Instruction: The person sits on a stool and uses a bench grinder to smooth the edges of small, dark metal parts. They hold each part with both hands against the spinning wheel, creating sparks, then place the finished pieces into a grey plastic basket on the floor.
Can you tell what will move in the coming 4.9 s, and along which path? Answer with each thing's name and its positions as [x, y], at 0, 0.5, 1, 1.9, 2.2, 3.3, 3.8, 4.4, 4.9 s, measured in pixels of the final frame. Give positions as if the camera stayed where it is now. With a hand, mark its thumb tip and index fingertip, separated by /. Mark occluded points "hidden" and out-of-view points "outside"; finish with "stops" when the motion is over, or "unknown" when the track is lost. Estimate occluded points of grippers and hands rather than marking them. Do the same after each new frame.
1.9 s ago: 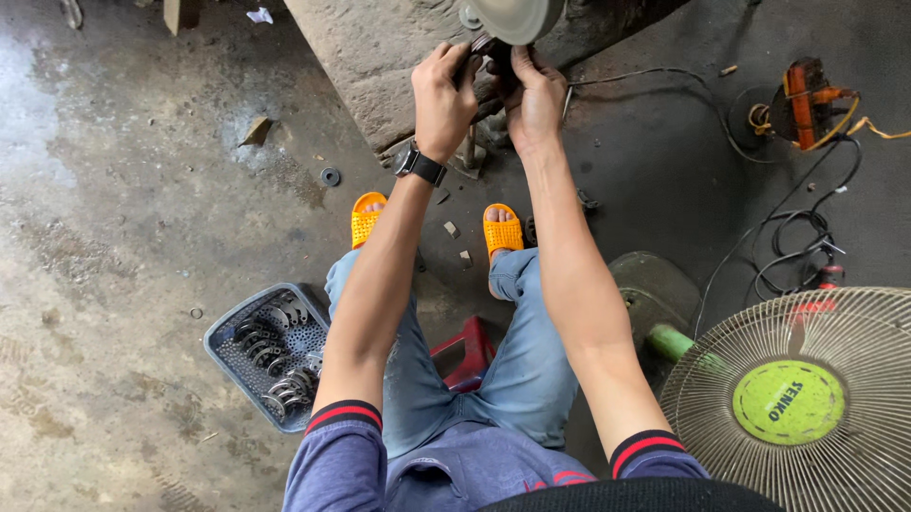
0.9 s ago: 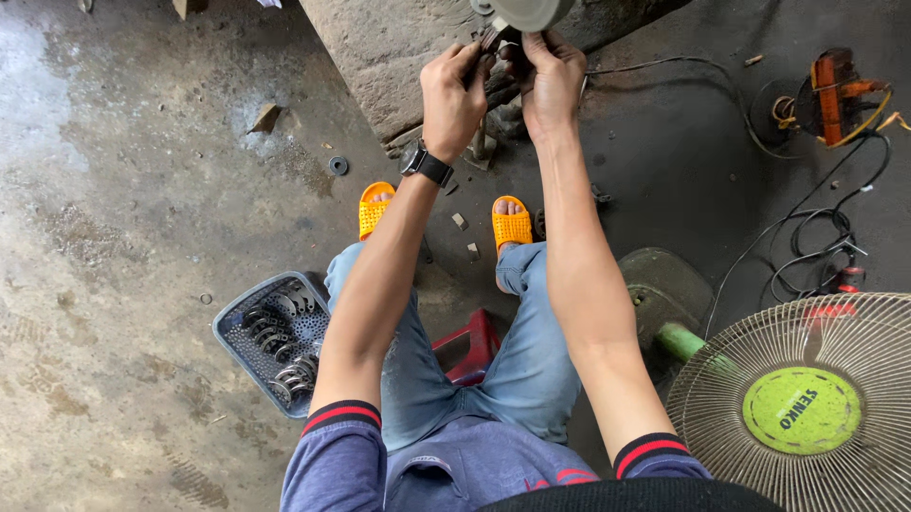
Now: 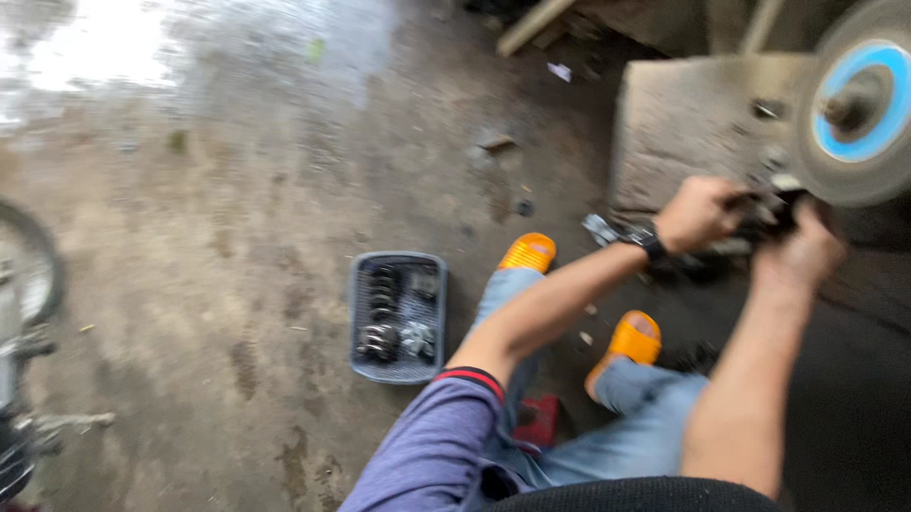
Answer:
curved dark metal clutch shoe: [777, 202] [767, 185] [763, 167] [768, 168] [767, 166] [784, 185] [776, 181] [797, 191] [778, 180]
left hand: [750, 209]/[760, 197] [732, 196]/[730, 199] [726, 187]/[712, 196] [732, 186]/[709, 195] [724, 183]/[710, 191] [774, 175]/[780, 172] [764, 172]/[770, 168] [783, 183]/[788, 176] [759, 178]/[769, 172]
right hand: [793, 194]/[813, 187] [780, 191]/[782, 188] [779, 173]/[770, 179] [785, 175]/[777, 177] [778, 174]/[766, 178] [794, 199]/[785, 195] [792, 193]/[782, 190] [817, 203]/[801, 198] [792, 199]/[780, 198]

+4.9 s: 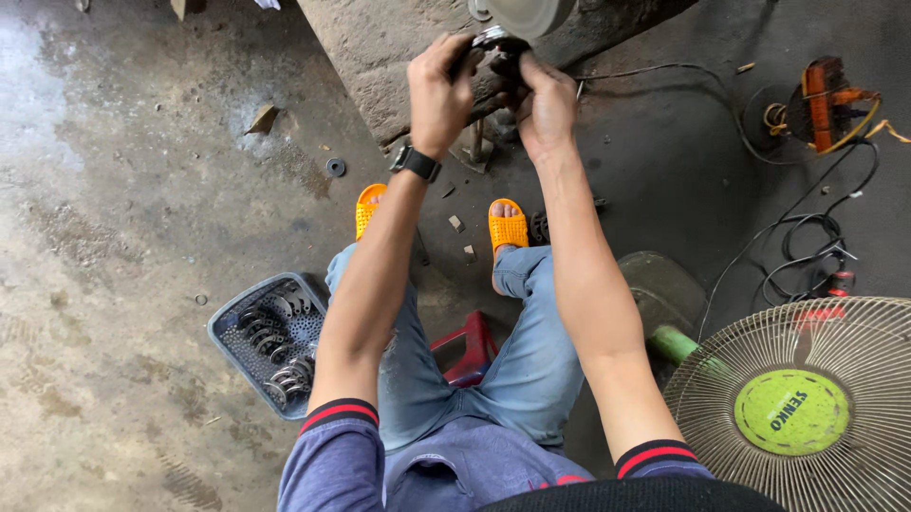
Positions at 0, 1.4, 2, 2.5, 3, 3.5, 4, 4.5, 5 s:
left hand: [478, 52]/[482, 41] [478, 44]/[481, 32] [483, 43]/[486, 37] [464, 53]/[463, 46] [497, 45]/[495, 40] [475, 53]/[474, 45] [481, 44]/[480, 37] [472, 58]/[476, 46] [457, 63]/[458, 48]
right hand: [523, 53]/[515, 57] [521, 45]/[515, 47] [525, 46]/[516, 50] [506, 60]/[500, 56] [539, 38]/[528, 38] [519, 47]/[512, 50] [522, 37]/[514, 39] [518, 53]/[511, 53] [502, 48]/[491, 48]

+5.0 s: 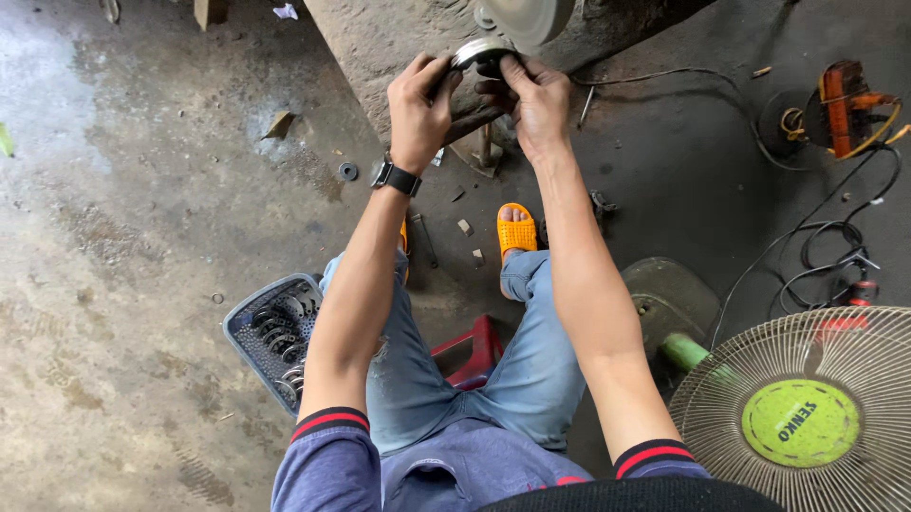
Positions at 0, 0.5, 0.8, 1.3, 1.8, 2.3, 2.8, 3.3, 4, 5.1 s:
curved dark metal clutch shoe: [483, 53] [517, 52] [473, 50] [484, 47] [470, 68] [508, 62] [538, 48] [531, 53] [508, 59] [506, 56]
left hand: [458, 72]/[459, 57] [499, 62]/[496, 65] [454, 76]/[451, 79] [463, 72]/[462, 76] [445, 93]/[446, 84] [482, 78]/[481, 68] [509, 68]/[510, 63] [511, 58]/[513, 48] [487, 79]/[487, 67] [498, 86]/[505, 89]
right hand: [503, 56]/[493, 57] [543, 42]/[533, 36] [494, 51]/[486, 47] [505, 49]/[498, 53] [487, 72]/[478, 64] [522, 67]/[513, 64] [556, 54]/[546, 49] [556, 37]/[546, 37] [530, 58]/[528, 57] [532, 39]/[520, 50]

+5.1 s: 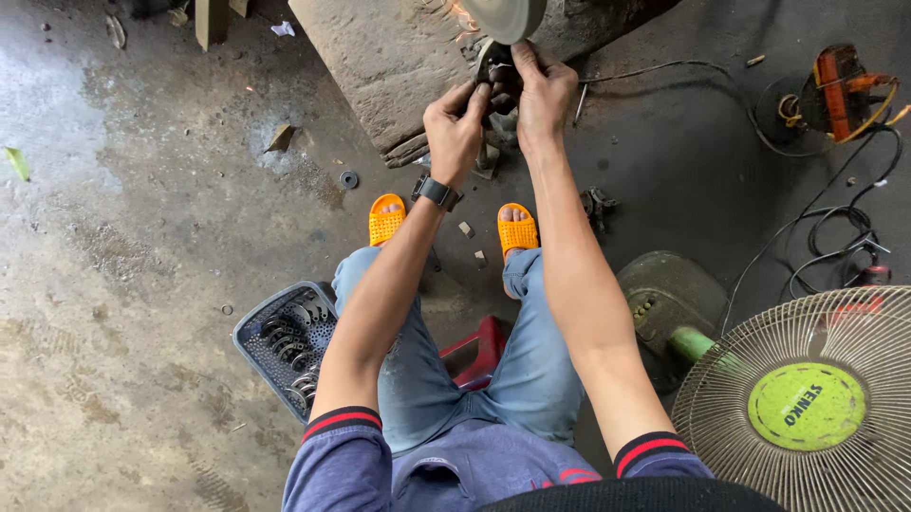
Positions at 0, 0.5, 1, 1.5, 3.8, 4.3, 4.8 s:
curved dark metal clutch shoe: [491, 58] [475, 64] [508, 59] [479, 63] [310, 391] [298, 392] hidden
left hand: [485, 87]/[493, 90] [462, 103]/[465, 96] [468, 65]/[480, 44] [454, 87]/[454, 83] [320, 400]/[317, 401] [312, 400]/[311, 400] [279, 332]/[281, 327]
right hand: [515, 40]/[505, 52] [491, 60]/[483, 61] [525, 54]/[518, 51] [497, 62]/[496, 61] unknown

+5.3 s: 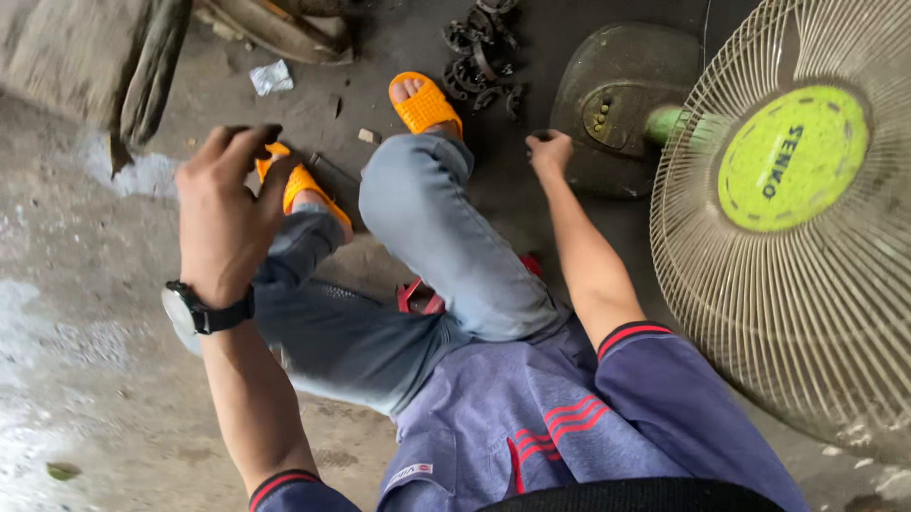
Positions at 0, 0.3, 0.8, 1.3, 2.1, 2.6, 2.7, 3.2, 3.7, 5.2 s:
curved dark metal clutch shoe: hidden hidden hidden [492, 87] outside outside outside outside outside outside
left hand: [285, 157]/[278, 131] [317, 144]/[300, 120] [313, 132]/[294, 101] [321, 133]/[304, 103] [310, 121]/[293, 113] outside outside outside outside outside
right hand: [529, 136]/[531, 139] [500, 90]/[510, 86] [488, 30]/[488, 30] [497, 99]/[503, 76] outside outside outside outside outside outside

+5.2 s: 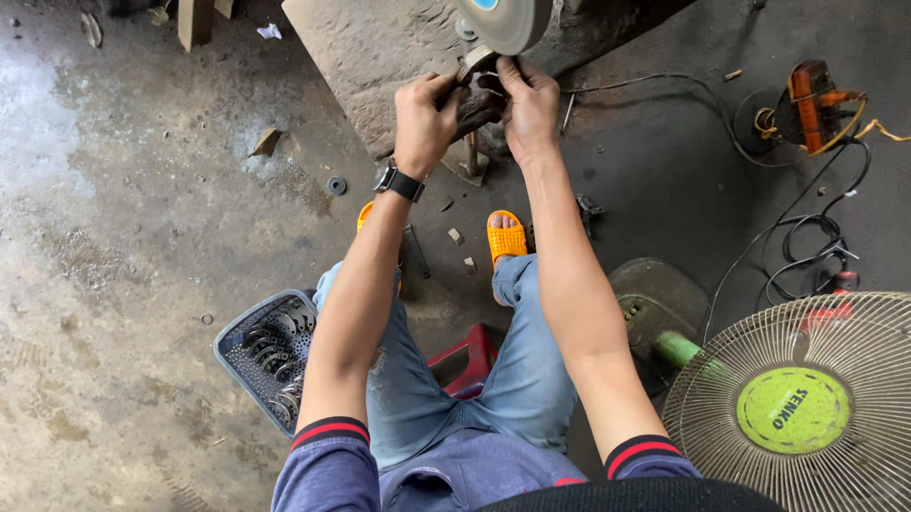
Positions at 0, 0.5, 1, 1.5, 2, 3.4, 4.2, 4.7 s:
curved dark metal clutch shoe: [478, 64] [473, 58] [459, 55] [468, 60] [463, 64] [511, 66] [522, 63] [530, 59]
left hand: [463, 92]/[459, 98] [460, 85]/[456, 94] [445, 86]/[440, 97] [453, 89]/[449, 98] [444, 92]/[435, 108] [487, 72]/[487, 65] [502, 66]/[500, 57] [507, 69]/[506, 56]
right hand: [498, 59]/[493, 61] [493, 56]/[488, 48] [478, 53]/[473, 54] [485, 57]/[480, 52] [479, 62]/[471, 64] [530, 65]/[521, 62] [543, 49]/[538, 50] [549, 47]/[540, 50]

